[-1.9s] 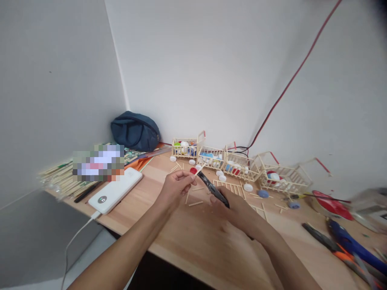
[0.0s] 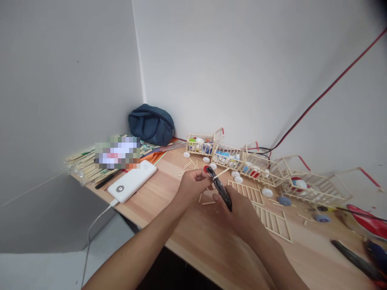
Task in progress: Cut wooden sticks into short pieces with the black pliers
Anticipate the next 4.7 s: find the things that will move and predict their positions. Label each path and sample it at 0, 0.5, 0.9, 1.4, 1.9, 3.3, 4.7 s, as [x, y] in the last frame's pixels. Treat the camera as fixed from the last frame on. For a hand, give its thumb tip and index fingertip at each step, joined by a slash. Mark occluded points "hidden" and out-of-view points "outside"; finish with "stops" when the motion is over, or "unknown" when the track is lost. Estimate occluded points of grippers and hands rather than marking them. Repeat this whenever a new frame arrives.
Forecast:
black pliers: [221, 189] [220, 189] [221, 189] [222, 189] [222, 190] [217, 188] [247, 188]
short wooden sticks: [219, 175] [218, 175] [219, 176] [220, 175] [220, 176] [203, 182] [196, 185]
left hand: [214, 180]/[211, 184] [213, 181]/[211, 185] [213, 180]/[211, 186] [211, 180]/[212, 186] [210, 181]/[211, 188] [202, 175]/[205, 184] [193, 188]/[193, 194]
right hand: [216, 196]/[221, 200] [216, 196]/[221, 204] [217, 196]/[222, 204] [217, 195]/[223, 205] [218, 194]/[223, 205] [214, 193]/[217, 206] [244, 184]/[238, 198]

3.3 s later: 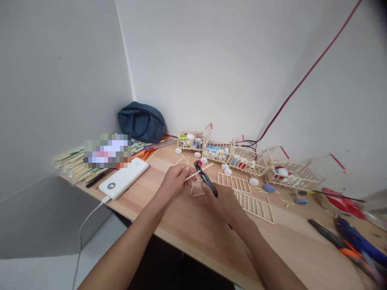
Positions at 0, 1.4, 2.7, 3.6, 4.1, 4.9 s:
black pliers: [207, 180] [233, 178] [235, 177] [232, 177] [229, 176] [228, 175]
short wooden sticks: [193, 175] [187, 179] [201, 189] [215, 189] [214, 191] [213, 187]
left hand: [191, 168]/[194, 176] [183, 181]/[184, 187] [199, 191]/[199, 194] [220, 192]/[214, 194] [217, 189]/[212, 195] [214, 193]/[211, 193]
right hand: [204, 185]/[207, 197] [230, 174]/[226, 188] [228, 176]/[226, 186] [219, 181]/[221, 187] stops

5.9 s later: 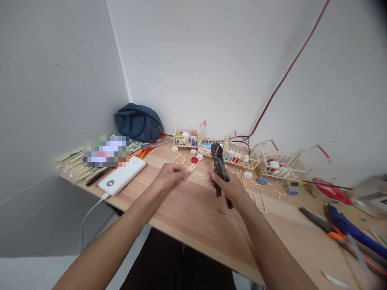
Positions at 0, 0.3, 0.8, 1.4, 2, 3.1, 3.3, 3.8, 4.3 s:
short wooden sticks: [190, 168] [200, 184] [201, 186] [205, 181] [204, 179] [201, 180] [203, 179] [202, 182] [188, 176]
left hand: [190, 172]/[189, 175] [207, 185]/[205, 188] [207, 186]/[206, 190] [203, 185]/[200, 190] [198, 187]/[200, 191] [201, 186]/[200, 191] [202, 186]/[201, 191] [199, 189]/[200, 194] [184, 183]/[185, 190]

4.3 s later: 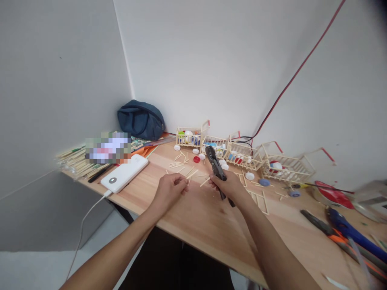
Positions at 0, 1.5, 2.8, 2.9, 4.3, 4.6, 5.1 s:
black pliers: [216, 169] [213, 176] [210, 176] [210, 176] [200, 180] stops
short wooden sticks: [191, 175] [207, 164] [205, 164] [205, 165] [196, 170] [195, 169] [186, 176]
left hand: [187, 182]/[188, 189] [204, 171]/[204, 174] [207, 168]/[199, 172] [206, 170]/[199, 173] [191, 175]/[189, 180] [191, 174]/[188, 180] [188, 173]/[186, 180]
right hand: [211, 175]/[211, 180] [211, 183]/[215, 187] [207, 184]/[212, 191] [206, 184]/[212, 192] [196, 186]/[202, 195] stops

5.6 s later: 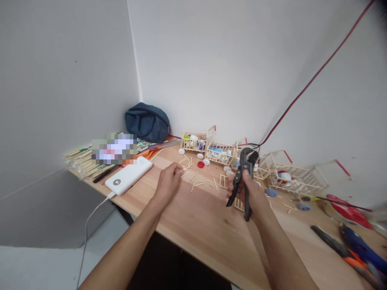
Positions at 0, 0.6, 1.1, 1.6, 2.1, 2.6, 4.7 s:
black pliers: [244, 176] [246, 177] [243, 178] [242, 178] [239, 179] [238, 178] [227, 236]
pair of wooden chopsticks: hidden hidden hidden hidden [130, 149] [142, 133] [206, 210]
left hand: [181, 172]/[183, 172] [167, 169]/[173, 162] [175, 178]/[177, 180] [128, 149]/[133, 149] [135, 151]/[137, 150] [142, 135]/[144, 133] [208, 197]/[211, 211]
right hand: [243, 171]/[231, 180] [245, 172]/[232, 178] [242, 172]/[229, 178] [239, 174]/[228, 178] [235, 175]/[225, 179] [234, 175]/[225, 181] [200, 259]/[193, 280]

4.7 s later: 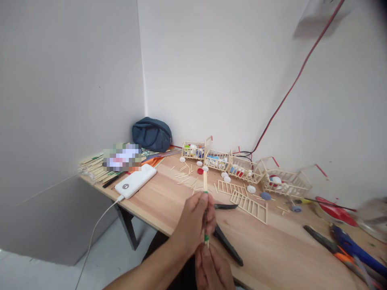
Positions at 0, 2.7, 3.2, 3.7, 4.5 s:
pair of wooden chopsticks: [206, 205] hidden hidden hidden outside
left hand: [207, 192]/[210, 204] [244, 281]/[241, 288] [246, 284]/outside [268, 287]/[266, 288] [285, 252]/[279, 253]

